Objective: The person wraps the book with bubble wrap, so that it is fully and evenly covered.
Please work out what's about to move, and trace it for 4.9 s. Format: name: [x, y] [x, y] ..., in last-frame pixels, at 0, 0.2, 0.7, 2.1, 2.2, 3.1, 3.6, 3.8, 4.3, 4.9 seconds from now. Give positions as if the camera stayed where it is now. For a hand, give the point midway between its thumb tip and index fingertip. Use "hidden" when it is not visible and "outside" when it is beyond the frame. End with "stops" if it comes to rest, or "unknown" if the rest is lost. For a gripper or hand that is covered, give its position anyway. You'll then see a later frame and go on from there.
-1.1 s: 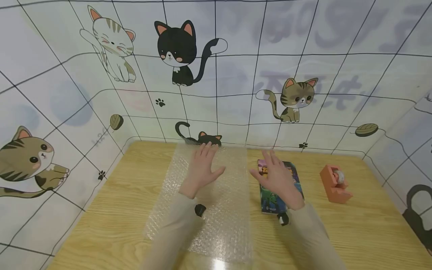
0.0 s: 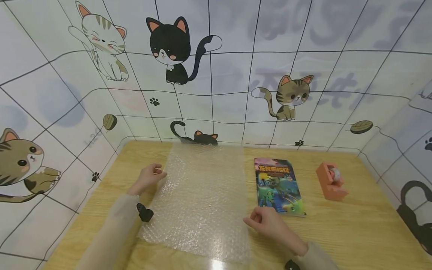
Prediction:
clear bubble wrap sheet: [200, 198] [200, 198] [204, 197] [216, 199] stops
left hand: [167, 169] [166, 172] [164, 181] [173, 218] [174, 219] [189, 206] [230, 165] [243, 161] [257, 159] [267, 164]
right hand: [250, 222] [249, 228] [254, 223] [273, 188] [274, 187] [287, 182] [296, 180] [299, 182] [301, 184] [298, 182]

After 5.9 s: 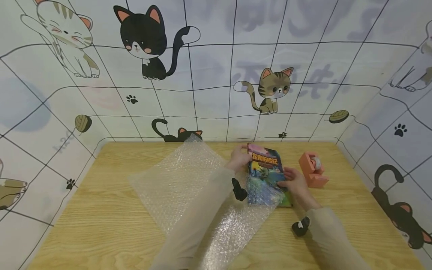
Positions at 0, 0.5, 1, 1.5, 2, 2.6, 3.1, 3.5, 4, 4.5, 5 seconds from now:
colorful paperback book: [267, 175] [271, 174] [288, 166] [296, 165] [275, 161] [236, 163] [212, 178] [201, 188] [199, 193] stops
left hand: [251, 154] [256, 151] [268, 141] [272, 136] [252, 131] [213, 136] [190, 153] [181, 167] [181, 177] [182, 177] [186, 185]
right hand: [284, 175] [289, 174] [309, 163] [317, 161] [297, 158] [258, 160] [237, 172] [225, 182] [221, 187] [221, 189] [221, 190]

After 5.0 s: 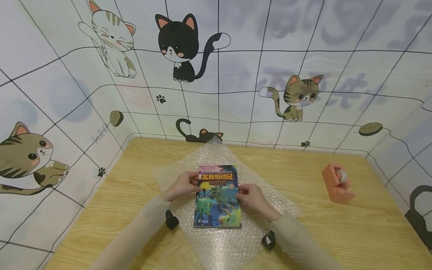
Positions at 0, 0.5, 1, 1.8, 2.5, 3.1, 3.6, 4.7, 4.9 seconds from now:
clear bubble wrap sheet: [221, 201] [221, 201] [221, 201] [221, 201] [221, 201] [225, 198] [225, 196] [225, 191] [225, 191]
right hand: [239, 193] [240, 193] [244, 192] [245, 195] [227, 253] [222, 269] [227, 243] [226, 191] [226, 192]

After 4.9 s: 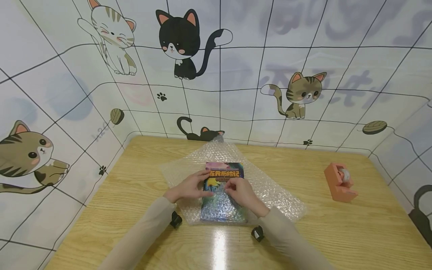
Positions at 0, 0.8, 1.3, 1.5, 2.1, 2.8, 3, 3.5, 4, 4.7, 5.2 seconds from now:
right hand: [228, 191] [229, 189] [235, 162] [237, 156] [237, 149] [235, 165] [236, 170] [236, 174] [235, 176] [266, 184] [290, 195]

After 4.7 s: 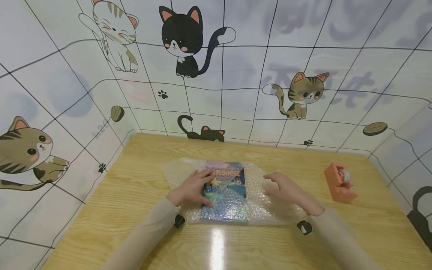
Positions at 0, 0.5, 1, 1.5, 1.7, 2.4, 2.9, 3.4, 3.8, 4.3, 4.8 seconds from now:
clear bubble wrap sheet: [226, 192] [226, 193] [226, 192] [222, 192] [218, 192] stops
left hand: [216, 190] [216, 189] [216, 190] [216, 190] [216, 190] [219, 190] [219, 193] [219, 194] [218, 193] [186, 168] [172, 170]
right hand: [267, 184] [291, 195] [294, 197] [266, 179] [247, 180] [217, 191] [213, 196] [227, 193] [231, 198] [231, 198] unknown

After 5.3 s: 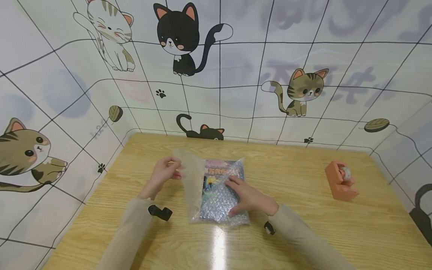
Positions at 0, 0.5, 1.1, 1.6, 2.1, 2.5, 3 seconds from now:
left hand: [184, 164] [220, 166] [227, 174] [223, 184] [223, 185] [222, 187] [223, 191]

